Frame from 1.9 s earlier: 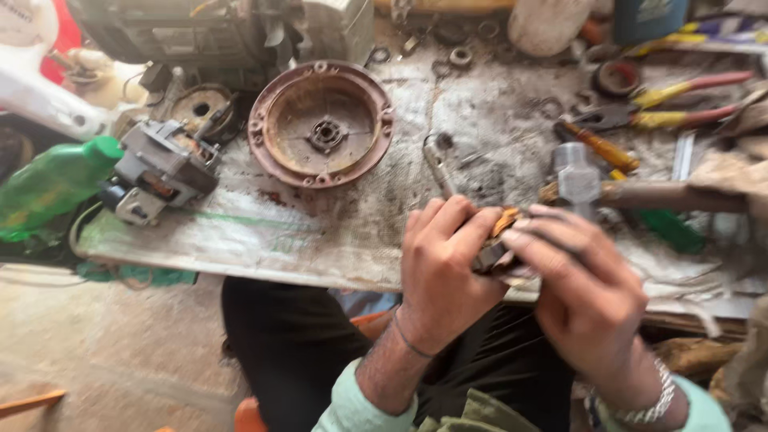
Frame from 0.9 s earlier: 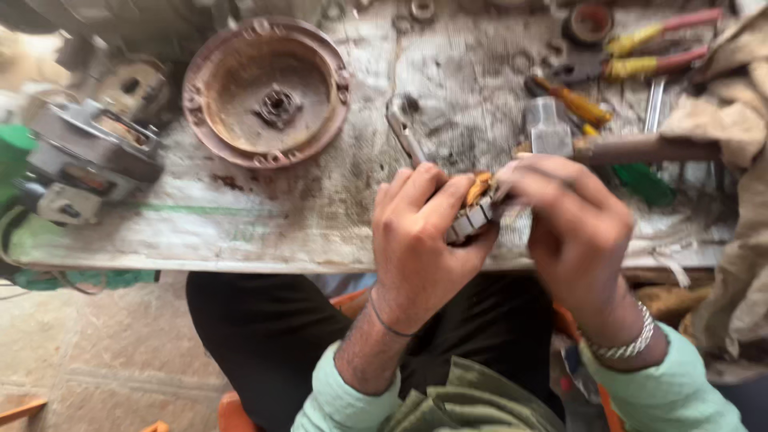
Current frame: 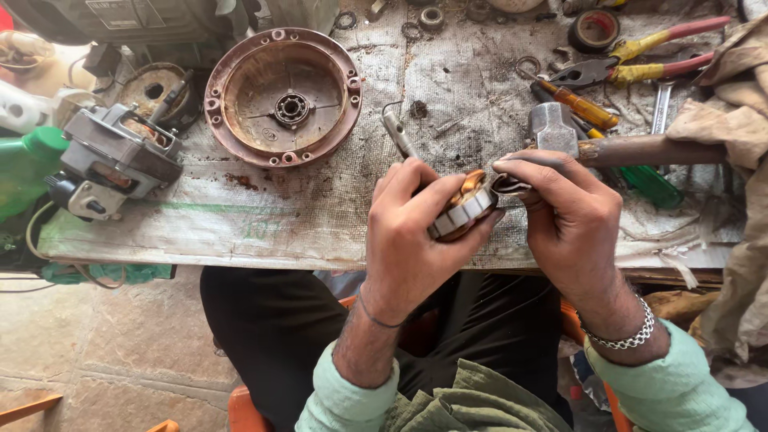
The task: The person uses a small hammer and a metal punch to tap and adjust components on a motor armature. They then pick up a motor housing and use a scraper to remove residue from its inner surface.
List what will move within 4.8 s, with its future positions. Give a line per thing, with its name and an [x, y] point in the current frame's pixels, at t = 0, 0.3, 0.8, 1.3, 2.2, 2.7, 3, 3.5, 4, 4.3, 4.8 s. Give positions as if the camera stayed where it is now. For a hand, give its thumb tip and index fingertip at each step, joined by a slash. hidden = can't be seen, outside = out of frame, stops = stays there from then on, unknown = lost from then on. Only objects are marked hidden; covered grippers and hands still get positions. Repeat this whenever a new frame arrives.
folded dark brown sandpaper: [510, 186] [513, 193] [513, 193] [497, 212] [504, 216] [501, 217] [508, 201] [510, 192] [507, 193] [491, 207] [486, 224]
left hand: [489, 220]/[467, 181] [499, 222]/[481, 179] [499, 222]/[481, 178] [497, 225]/[483, 176] [496, 222]/[467, 179] [491, 227]/[469, 182] [492, 224]/[467, 182] [491, 219]/[468, 179] [489, 220]/[464, 183] stops
right hand: [527, 184]/[502, 157] [536, 196]/[503, 172] [534, 186]/[499, 164] [526, 202]/[492, 173] [530, 205]/[502, 182] [529, 196]/[497, 172] [539, 199]/[505, 175] [537, 193]/[502, 170] [533, 190]/[504, 165] [521, 195]/[492, 171] [526, 198]/[491, 177]

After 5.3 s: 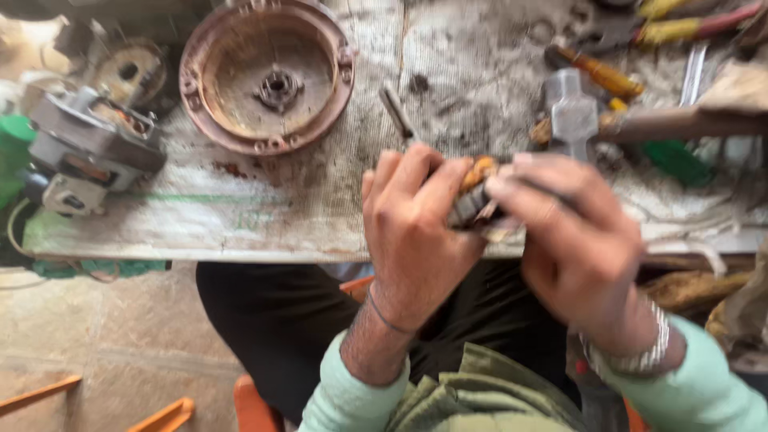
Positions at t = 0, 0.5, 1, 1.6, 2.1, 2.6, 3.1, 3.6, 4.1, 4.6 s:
folded dark brown sandpaper: [498, 221] [528, 174] [509, 214] [507, 219] [493, 234] [519, 204] [506, 214] [498, 229] [511, 216] [529, 183]
left hand: [495, 203]/[473, 160] [507, 192]/[480, 147] [496, 206]/[487, 158] [504, 202]/[487, 157] [503, 205]/[489, 158] [505, 216]/[491, 152] [501, 210]/[486, 168] [509, 211]/[492, 166] [514, 205]/[499, 164] [512, 200]/[490, 163]
right hand: [533, 193]/[498, 169] [551, 168]/[520, 144] [545, 192]/[511, 165] [553, 183]/[519, 163] [549, 196]/[514, 174] [556, 198]/[524, 171] [546, 185]/[514, 161] [538, 205]/[502, 173] [551, 212]/[517, 182] [562, 181]/[534, 151]

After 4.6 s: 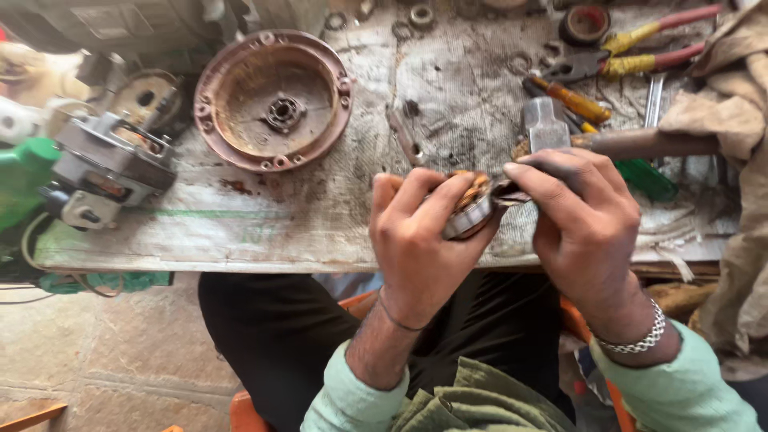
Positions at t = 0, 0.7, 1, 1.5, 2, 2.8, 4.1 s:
copper-wound motor armature with shaft: [469, 203] [433, 217] [433, 227] [436, 228] [444, 235] [456, 188] [458, 191]
folded dark brown sandpaper: [510, 193] [550, 200] [544, 209] [555, 206] [572, 193] [538, 151] [543, 190]
left hand: [496, 209]/[475, 176] [475, 283]/[406, 149] [464, 303]/[398, 146] [467, 298]/[396, 145] [476, 291]/[423, 152] [474, 246]/[396, 128] [466, 157]/[484, 116]
right hand: [540, 192]/[512, 164] [533, 197]/[540, 175] [532, 214]/[539, 185] [538, 213]/[546, 180] [512, 197]/[538, 194] [482, 151]/[505, 143] [470, 234]/[537, 169]

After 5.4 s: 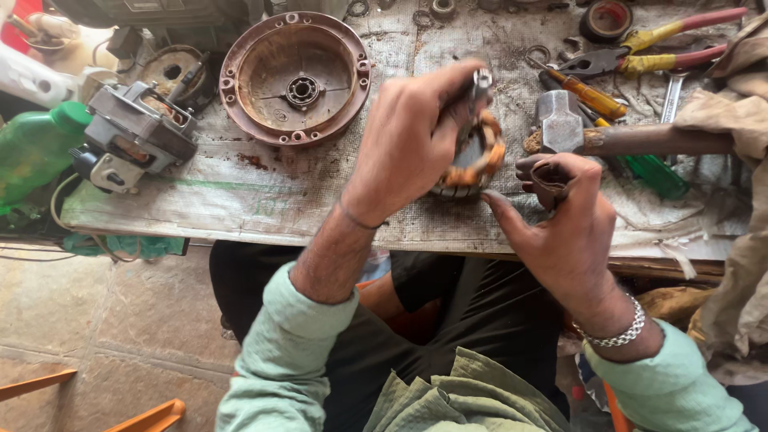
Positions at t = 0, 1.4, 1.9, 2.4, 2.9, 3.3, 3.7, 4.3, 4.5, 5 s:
copper-wound motor armature with shaft: [468, 150] [460, 66] stops
folded dark brown sandpaper: [550, 184] [497, 172] [499, 170] [496, 169] [513, 176] stops
maroon round motor housing cover: [295, 80] [304, 79] [341, 107] [224, 74] [219, 63] [246, 62] [312, 86] [316, 93] stops
round motor housing with yellow ring: hidden hidden [280, 64] [280, 64] [305, 86] [344, 139] [411, 195] [415, 193] [414, 188] [420, 187]
left hand: [476, 99]/[485, 71] [320, 119]/[328, 89] [333, 159]/[341, 138] [240, 123]/[237, 93] [241, 113]/[244, 83] [264, 113]/[269, 84] [307, 126]/[325, 112] [447, 226]/[428, 152] [467, 272]/[432, 235] [474, 268]/[439, 234]
right hand: [484, 200]/[548, 160] [470, 207]/[505, 159] [494, 192]/[502, 179] [484, 189]/[489, 165] [331, 158]/[305, 102] [407, 189]/[378, 155] [499, 250]/[455, 218] [515, 213]/[522, 176] [503, 240]/[507, 192] [493, 245]/[493, 193]

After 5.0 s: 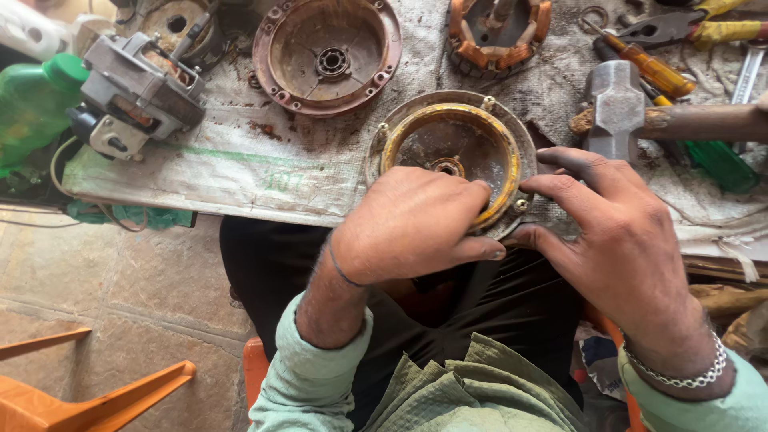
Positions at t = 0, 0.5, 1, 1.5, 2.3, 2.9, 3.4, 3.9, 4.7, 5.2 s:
folded dark brown sandpaper: [542, 142] [542, 142] [542, 142] [542, 142] [542, 142] [542, 142] [542, 142] [542, 142] [551, 156] [567, 138]
round motor housing with yellow ring: [451, 166] [459, 167] [468, 155] [468, 153] [462, 155] [456, 152] [456, 154] [452, 157] [451, 164] [463, 85]
long dark metal file: hidden hidden hidden [664, 78] [694, 189] hidden hidden outside [730, 63] [730, 63]
left hand: [498, 257]/[460, 217] [509, 260]/[453, 219] [524, 258]/[461, 208] [527, 264]/[456, 210] [502, 240]/[461, 208] [497, 237]/[460, 208] [494, 240]/[461, 208] [497, 245]/[460, 210] [424, 123]/[409, 95] [457, 90]/[455, 32]
right hand: [520, 232]/[526, 174] [702, 139]/[721, 134] [661, 100]/[668, 87] [651, 80]/[682, 62] [684, 215]/[686, 195] [692, 227]/[688, 214] [655, 236]/[652, 226] [709, 218]/[725, 211] [543, 191]/[544, 145] [553, 154]/[566, 125]

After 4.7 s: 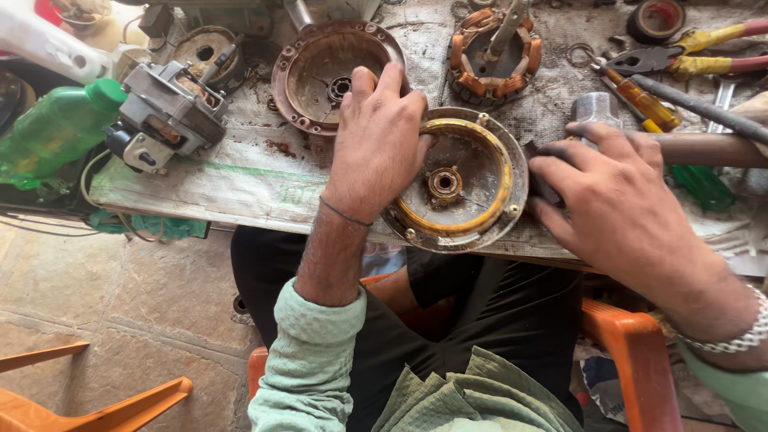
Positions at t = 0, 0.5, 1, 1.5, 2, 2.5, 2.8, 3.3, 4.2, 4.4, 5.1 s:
folded dark brown sandpaper: [542, 174] [555, 159] [493, 198] [465, 187] [441, 226] [468, 178] [443, 213] [444, 182] [456, 223] [468, 193] [461, 220]
round motor housing with yellow ring: [451, 180] [459, 114] [449, 123] [454, 112] [464, 115] [450, 118] [448, 106] [436, 112] [459, 123] [459, 126] [482, 120]
left hand: [426, 144]/[412, 118] [457, 114]/[455, 66] [451, 132]/[459, 61] [455, 123]/[471, 68] [465, 125]/[493, 68] [462, 108]/[457, 65] [450, 113]/[444, 72] [445, 104]/[438, 62] [463, 132]/[479, 60] [454, 143]/[455, 107] [472, 135]/[473, 104]
right hand: [537, 207]/[537, 165] [545, 173]/[555, 147] [487, 221]/[480, 180] [453, 218]/[444, 194] [431, 233]/[419, 212] [451, 209]/[447, 175] [420, 227]/[415, 222] [450, 214]/[441, 189] [430, 232]/[430, 223] [451, 219]/[461, 206] [445, 229]/[447, 208]

